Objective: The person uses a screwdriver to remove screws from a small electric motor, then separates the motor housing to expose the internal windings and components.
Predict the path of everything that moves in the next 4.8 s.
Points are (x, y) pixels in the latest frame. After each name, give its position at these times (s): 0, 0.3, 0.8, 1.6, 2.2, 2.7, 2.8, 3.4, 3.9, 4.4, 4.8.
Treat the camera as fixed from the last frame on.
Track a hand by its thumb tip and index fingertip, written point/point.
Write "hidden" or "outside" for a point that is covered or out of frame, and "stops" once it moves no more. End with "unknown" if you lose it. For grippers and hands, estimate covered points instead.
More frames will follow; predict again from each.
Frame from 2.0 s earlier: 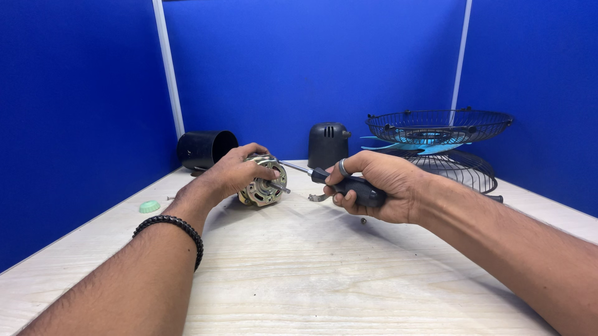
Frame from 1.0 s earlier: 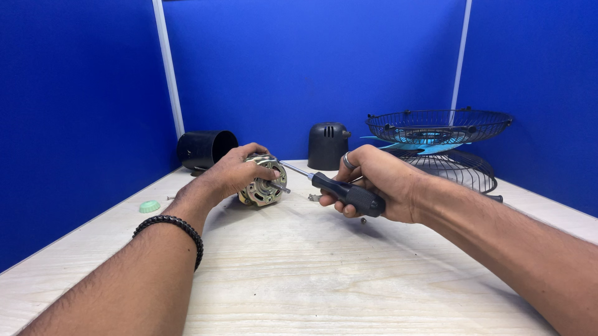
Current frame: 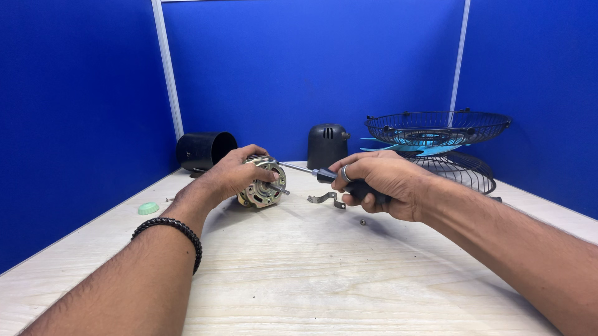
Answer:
small metal electric motor: (262, 184) (262, 183) (262, 183) (262, 183) (262, 183) (261, 183) (261, 183) (260, 183) (260, 184) (255, 186) (245, 182)
black-handled screwdriver: (347, 183) (348, 184) (349, 186) (349, 189) (346, 192) (344, 197) (344, 196) (358, 187) (347, 198) (341, 213) (339, 209)
right hand: (340, 179)/(335, 175) (350, 171)/(335, 191) (342, 173)/(341, 182) (349, 173)/(340, 183) (348, 177)/(336, 187) (327, 203)/(325, 199) (331, 197)/(328, 193) (347, 188)/(347, 192) (341, 200)/(341, 206) (352, 218)/(345, 211) (352, 215)/(340, 204)

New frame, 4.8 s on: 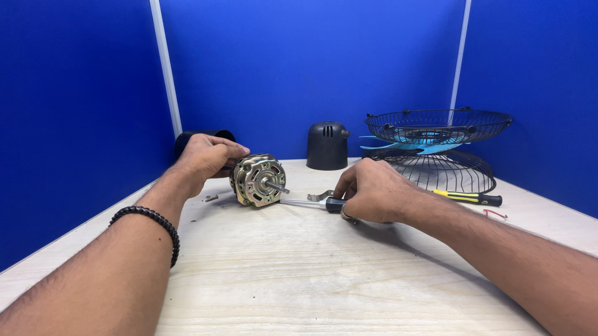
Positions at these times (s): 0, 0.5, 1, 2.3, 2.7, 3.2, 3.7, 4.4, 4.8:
small metal electric motor: (258, 181) (258, 181) (258, 181) (258, 181) (258, 181) (252, 181) (255, 170) (251, 169) (254, 174)
black-handled screwdriver: (342, 206) (328, 202) (328, 202) (328, 202) (328, 202) (336, 202) (336, 191) (337, 177) (330, 186)
small metal screw: hidden hidden (275, 160) hidden (200, 211) (200, 211) (200, 211) hidden hidden
tiny metal nut: hidden (230, 165) hidden hidden (192, 206) (192, 206) hidden hidden hidden
left hand: (243, 151)/(247, 156) (228, 165)/(230, 167) (217, 179)/(216, 179) (183, 205)/(180, 198) (194, 186)/(195, 187) (280, 170)/(256, 154) (275, 163)/(252, 146) (260, 154)/(237, 149) (265, 163)/(241, 151)
right hand: (355, 212)/(343, 201) (310, 173)/(303, 177) (280, 159)/(277, 167) (197, 211)/(202, 212) (250, 202)/(246, 199) (352, 201)/(349, 195) (339, 194)/(349, 200) (337, 171)/(336, 187) (329, 173)/(322, 197)

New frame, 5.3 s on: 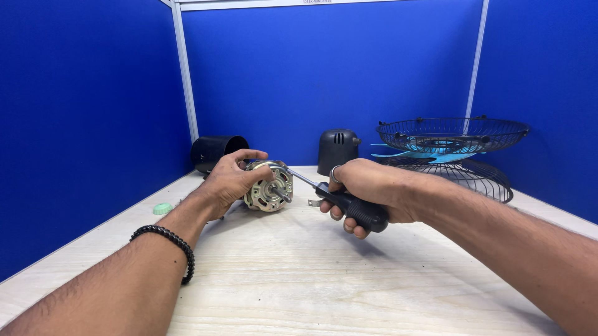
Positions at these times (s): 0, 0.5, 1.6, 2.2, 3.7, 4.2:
black-handled screwdriver: (346, 203) (346, 205) (339, 195) (343, 191) (345, 195) (348, 200)
left hand: (272, 179)/(264, 157) (282, 177)/(275, 165) (291, 184)/(278, 168) stops
right hand: (339, 184)/(328, 210) (339, 189)/(331, 211) (337, 178)/(321, 194) (335, 175)/(330, 182) (339, 185)/(337, 201) (342, 188)/(338, 204)

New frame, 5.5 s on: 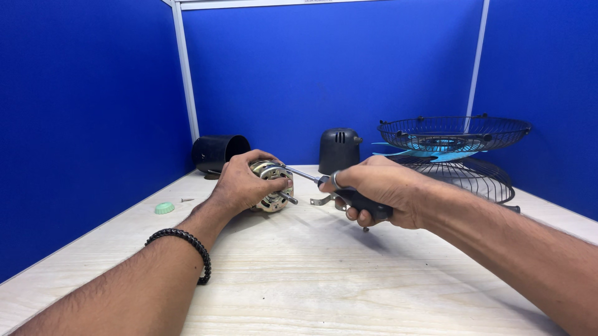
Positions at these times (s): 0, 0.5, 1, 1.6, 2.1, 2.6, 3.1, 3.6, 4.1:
right hand: (330, 183)/(330, 193) (338, 187)/(333, 185) (339, 183)/(330, 187) (336, 176)/(325, 191) (340, 179)/(329, 191) (335, 188)/(329, 198) (341, 188)/(331, 199) (342, 185)/(333, 191) (337, 188)/(333, 194)

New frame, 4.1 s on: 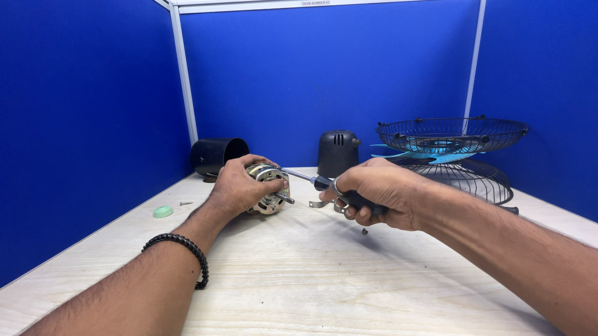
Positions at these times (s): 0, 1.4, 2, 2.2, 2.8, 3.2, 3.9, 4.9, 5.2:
black-handled screwdriver: (345, 193) (343, 200) (343, 203) (339, 206) (342, 206) (337, 205) (337, 210) (340, 213) (338, 217)
right hand: (335, 189)/(331, 196) (343, 177)/(333, 192) (342, 185)/(330, 194) (329, 192)/(332, 201) (334, 190)/(324, 198) (331, 189)/(330, 196) (324, 198)/(329, 200) (328, 198)/(320, 208) (323, 198)/(320, 203)

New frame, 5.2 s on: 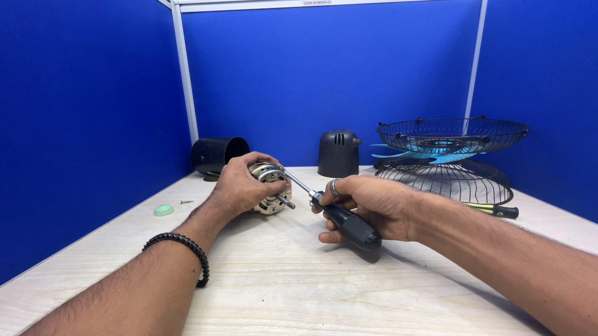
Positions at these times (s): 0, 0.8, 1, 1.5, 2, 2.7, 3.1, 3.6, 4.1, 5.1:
black-handled screwdriver: (340, 217) (342, 200) (342, 199) (341, 203) (336, 203) (340, 204) (340, 205) (337, 210) (339, 209) (345, 210)
right hand: (325, 197)/(322, 203) (340, 178)/(323, 199) (328, 187)/(329, 195) (330, 190)/(329, 198) (326, 189)/(326, 198) (321, 185)/(319, 197) (318, 195)/(323, 198) (328, 192)/(327, 201) (329, 188)/(321, 200) (323, 200)/(324, 205)

